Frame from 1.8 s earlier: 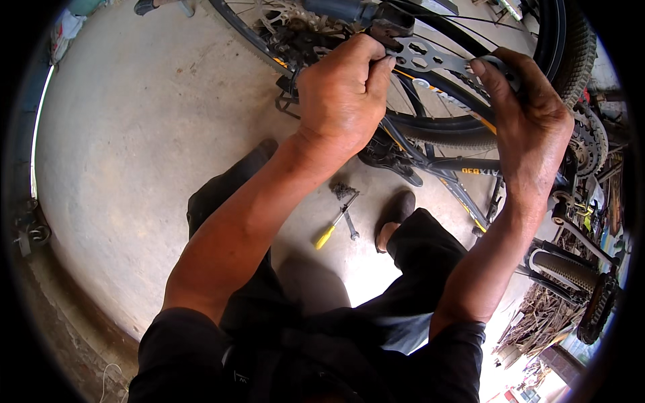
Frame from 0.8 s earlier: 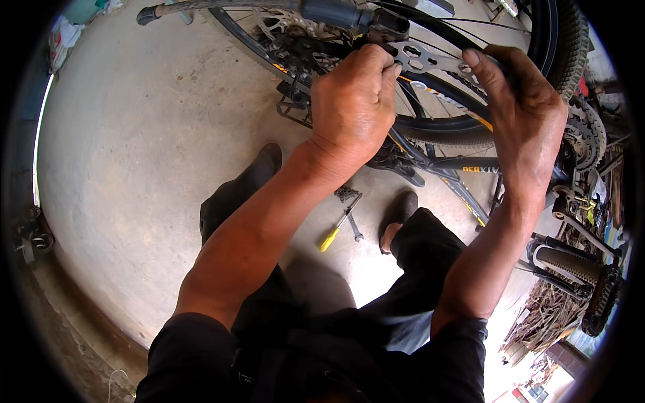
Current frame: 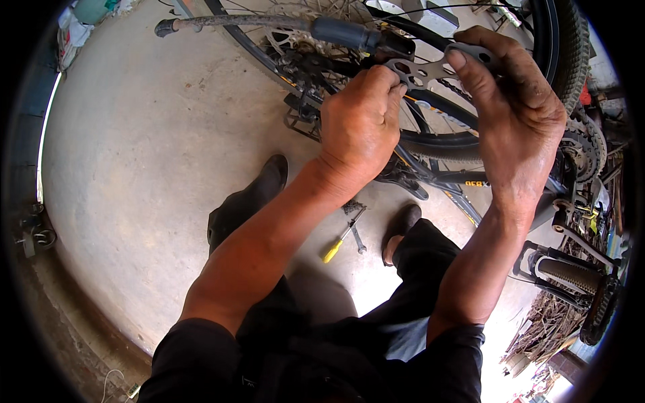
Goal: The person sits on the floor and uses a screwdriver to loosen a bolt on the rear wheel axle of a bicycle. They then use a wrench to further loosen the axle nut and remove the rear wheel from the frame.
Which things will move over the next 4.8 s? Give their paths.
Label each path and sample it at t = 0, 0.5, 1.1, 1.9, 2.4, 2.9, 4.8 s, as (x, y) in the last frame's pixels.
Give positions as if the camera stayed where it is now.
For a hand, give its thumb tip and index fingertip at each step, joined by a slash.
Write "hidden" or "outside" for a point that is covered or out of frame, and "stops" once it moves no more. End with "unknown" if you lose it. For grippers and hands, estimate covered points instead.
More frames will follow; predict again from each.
flat silver multi-hole wrench: (438, 69) (450, 85) (471, 86) (466, 90) (464, 90) (460, 99) (430, 73)
left hand: (399, 91)/(394, 84) (400, 90)/(394, 86) (407, 92)/(402, 88) (411, 91)/(407, 78) (409, 93)/(407, 85) (411, 92)/(402, 87) (381, 83)/(377, 82)
right hand: (454, 65)/(460, 40) (481, 90)/(484, 83) (496, 84)/(497, 69) (496, 100)/(497, 92) (494, 95)/(499, 84) (491, 103)/(490, 99) (442, 72)/(455, 61)

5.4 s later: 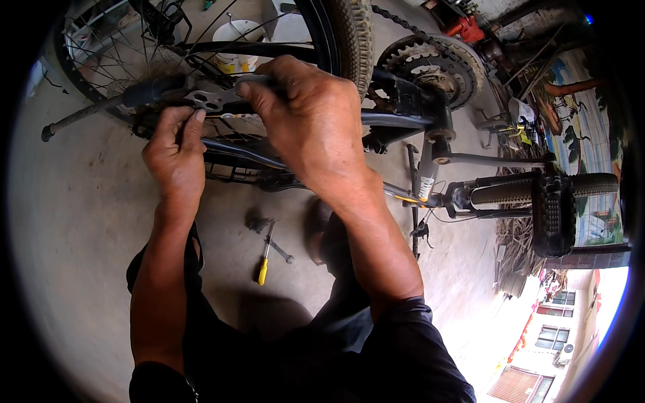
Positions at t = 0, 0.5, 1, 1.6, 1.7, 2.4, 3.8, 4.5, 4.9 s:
flat silver multi-hole wrench: (230, 96) (217, 102) (224, 93) (241, 99) (239, 99) (219, 89) (234, 91) (210, 86) (234, 90)
right hand: (248, 88)/(262, 74) (229, 105)/(241, 88) (237, 82)/(252, 69) (262, 97)/(270, 86) (263, 95)/(270, 85) (239, 77)/(246, 62) (262, 86)/(261, 76) (233, 72)/(229, 53) (257, 84)/(260, 73)

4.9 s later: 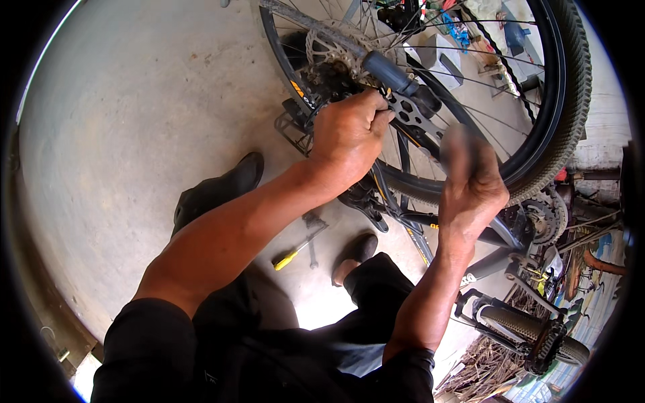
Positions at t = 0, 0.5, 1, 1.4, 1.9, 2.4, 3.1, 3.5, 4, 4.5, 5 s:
flat silver multi-hole wrench: (431, 129) (427, 125) (434, 128) (432, 137) (427, 124) (419, 123) (414, 118) (421, 120) (422, 128) (427, 131) (431, 133)
left hand: (387, 113)/(382, 111) (389, 116)/(385, 112) (392, 117)/(387, 114) (390, 115)/(385, 111) (380, 114)/(379, 113) (371, 104)/(366, 103) (367, 101)/(365, 101) (368, 100)/(365, 101) (373, 97)/(365, 93) (381, 95)/(377, 97) (385, 92)/(379, 96)
right hand: (454, 143)/(457, 135) (443, 130)/(455, 125) (453, 132)/(461, 131) (447, 148)/(452, 152) (440, 129)/(457, 127) (432, 132)/(449, 132) (422, 123)/(437, 128) (431, 124)/(448, 130) (436, 134)/(448, 138) (450, 117)/(458, 108) (445, 126)/(446, 129)

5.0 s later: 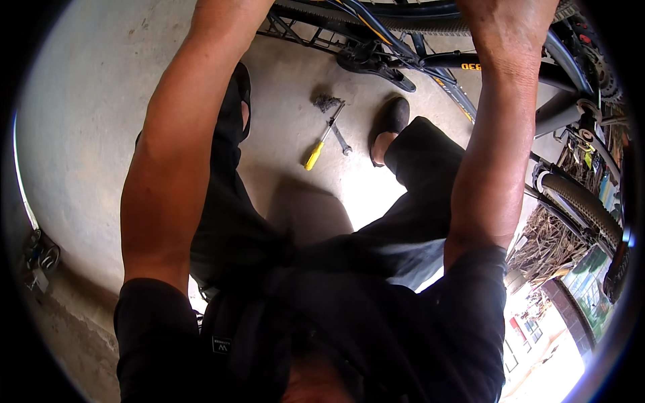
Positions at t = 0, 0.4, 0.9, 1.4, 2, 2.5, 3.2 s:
flat silver multi-hole wrench: outside outside outside (468, 65) (519, 155) (599, 141) (598, 116)
left hand: outside outside outside outside/(411, 9) (503, 99)/(496, 116) (475, 124)/(469, 122) (494, 139)/(489, 138)

